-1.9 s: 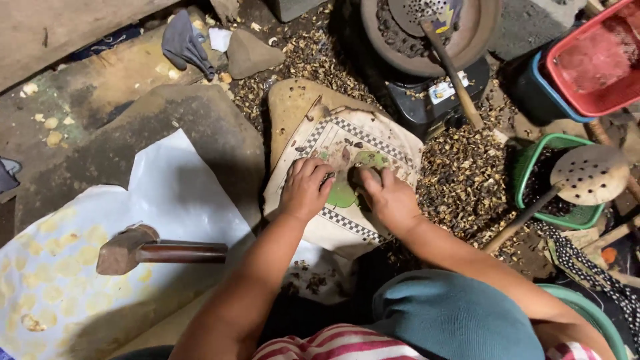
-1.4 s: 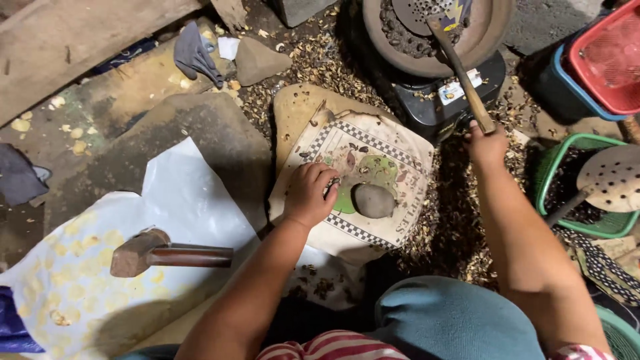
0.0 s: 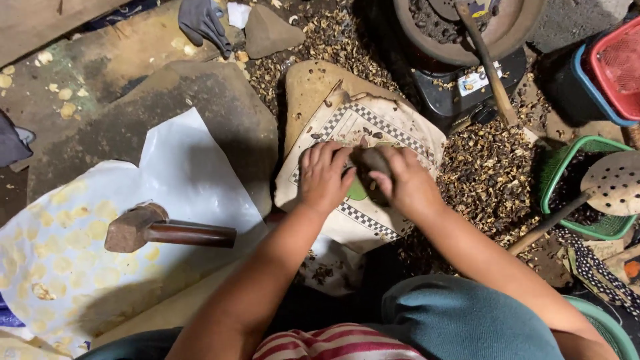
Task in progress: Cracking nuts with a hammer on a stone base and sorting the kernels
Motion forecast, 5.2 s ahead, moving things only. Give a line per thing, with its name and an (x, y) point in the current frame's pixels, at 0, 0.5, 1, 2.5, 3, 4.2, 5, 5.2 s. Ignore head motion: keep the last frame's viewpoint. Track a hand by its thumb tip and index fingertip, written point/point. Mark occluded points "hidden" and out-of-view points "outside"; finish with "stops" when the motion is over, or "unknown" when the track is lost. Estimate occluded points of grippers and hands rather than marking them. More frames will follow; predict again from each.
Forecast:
rounded grey stone: (375, 162) (369, 162) (359, 165) (351, 161) (353, 148) (345, 150) (399, 134) (399, 134)
left hand: (352, 171)/(350, 155) (345, 171)/(347, 161) (341, 168)/(344, 152) (337, 164)/(336, 153) (332, 165)/(330, 151) (330, 162)/(329, 152) (358, 234)/(370, 225) (364, 255)/(381, 237)
right hand: (374, 176)/(377, 150) (373, 178)/(375, 154) (363, 173)/(365, 148) (357, 174)/(357, 149) (355, 163)/(358, 137) (345, 168)/(344, 146) (373, 176)/(375, 169) (398, 178)/(399, 170)

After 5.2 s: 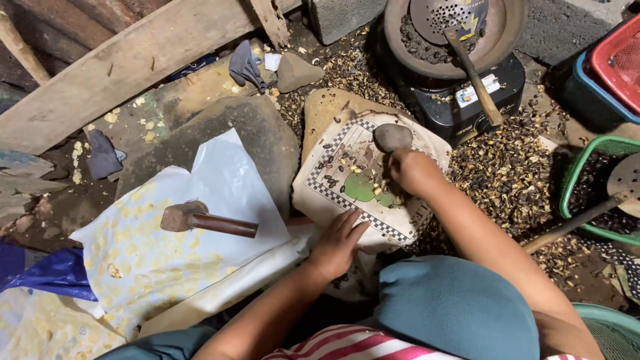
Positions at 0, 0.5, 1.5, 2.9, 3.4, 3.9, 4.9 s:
short hammer with dark brown handle: (203, 221) (203, 221) (203, 221) (203, 221) (203, 221) (203, 221) (221, 203)
left hand: (356, 242)/(368, 221) (352, 265)/(372, 224) (351, 201)/(355, 194) (352, 176)/(350, 185) (333, 172)/(335, 187) (337, 185)/(346, 189) (177, 188)/(179, 181)
right hand: (392, 173)/(394, 166) (379, 189)/(379, 182) (387, 194)/(384, 191) (355, 193)/(353, 188) (345, 157)/(346, 153) (346, 183)/(341, 176) (211, 215)/(223, 199)

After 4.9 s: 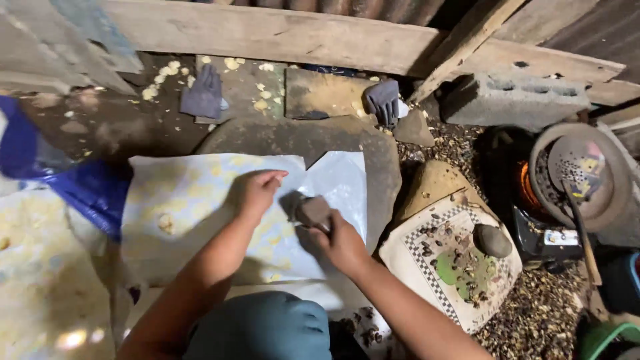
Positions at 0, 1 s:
short hammer with dark brown handle: (320, 220) (387, 175)
left hand: (281, 176)/(287, 171) (320, 187)/(321, 179)
right hand: (315, 229)/(327, 219) (370, 184)/(390, 187)

